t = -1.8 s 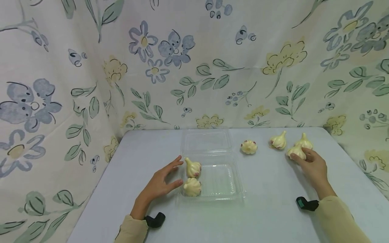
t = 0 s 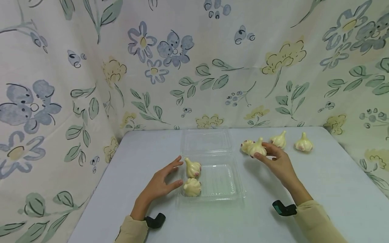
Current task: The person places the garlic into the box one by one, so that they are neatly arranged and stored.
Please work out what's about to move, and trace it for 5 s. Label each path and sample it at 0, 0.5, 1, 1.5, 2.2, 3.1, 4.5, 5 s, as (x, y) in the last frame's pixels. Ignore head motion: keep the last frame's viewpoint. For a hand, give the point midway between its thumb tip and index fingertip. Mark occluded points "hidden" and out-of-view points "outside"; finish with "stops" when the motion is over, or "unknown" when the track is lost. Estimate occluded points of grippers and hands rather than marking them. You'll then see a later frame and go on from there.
garlic bulb: (258, 150) (245, 152) (235, 155) (225, 160) (215, 167) (210, 169) stops
right hand: (259, 148) (247, 151) (235, 154) (223, 160) (213, 168) (208, 171) (208, 167) (212, 161)

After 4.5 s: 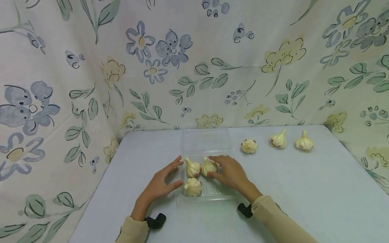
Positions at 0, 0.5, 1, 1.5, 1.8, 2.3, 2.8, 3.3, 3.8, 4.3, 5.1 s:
right hand: (207, 167) (212, 161) (228, 153) (254, 149) (264, 148) (277, 146) (283, 144) (283, 141) (282, 140) stops

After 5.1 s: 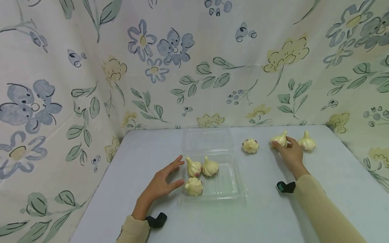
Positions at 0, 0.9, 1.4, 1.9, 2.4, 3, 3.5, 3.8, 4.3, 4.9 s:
garlic bulb: (280, 140) (275, 142) (271, 141) (264, 141) (256, 142) (244, 147) (233, 154) (227, 159) (218, 170) (212, 179)
right hand: (282, 139) (277, 140) (273, 140) (266, 139) (258, 141) (245, 147) (234, 156) (228, 161) (218, 172) (210, 181)

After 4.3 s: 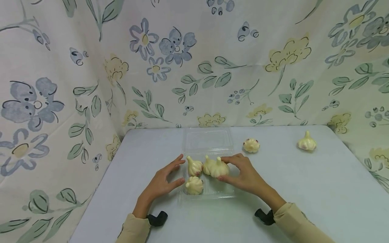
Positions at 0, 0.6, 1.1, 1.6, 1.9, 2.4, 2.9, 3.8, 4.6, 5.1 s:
garlic bulb: (219, 169) (213, 178) (212, 179) stops
right hand: (219, 171) (211, 180) (211, 181) (211, 182) (211, 182) (210, 183) (211, 182) (216, 176) (238, 155) (253, 146)

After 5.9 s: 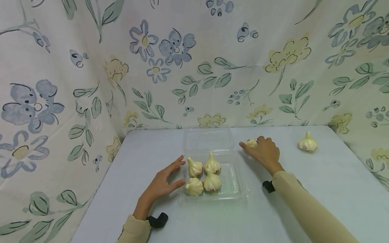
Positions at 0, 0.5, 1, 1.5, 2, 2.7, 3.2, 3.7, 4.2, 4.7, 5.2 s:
garlic bulb: (252, 144) (252, 143) (253, 141) (249, 141) (244, 145) (236, 154) (230, 162) (229, 166) stops
right hand: (250, 143) (250, 144) (251, 140) (246, 142) (241, 146) (233, 154) (228, 164) (226, 168) stops

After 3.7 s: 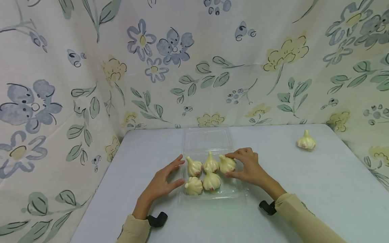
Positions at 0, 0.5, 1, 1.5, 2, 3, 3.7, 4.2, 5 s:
right hand: (225, 167) (224, 169) (224, 168) (224, 167) (229, 163) (271, 147) (299, 143) (316, 143) (314, 141)

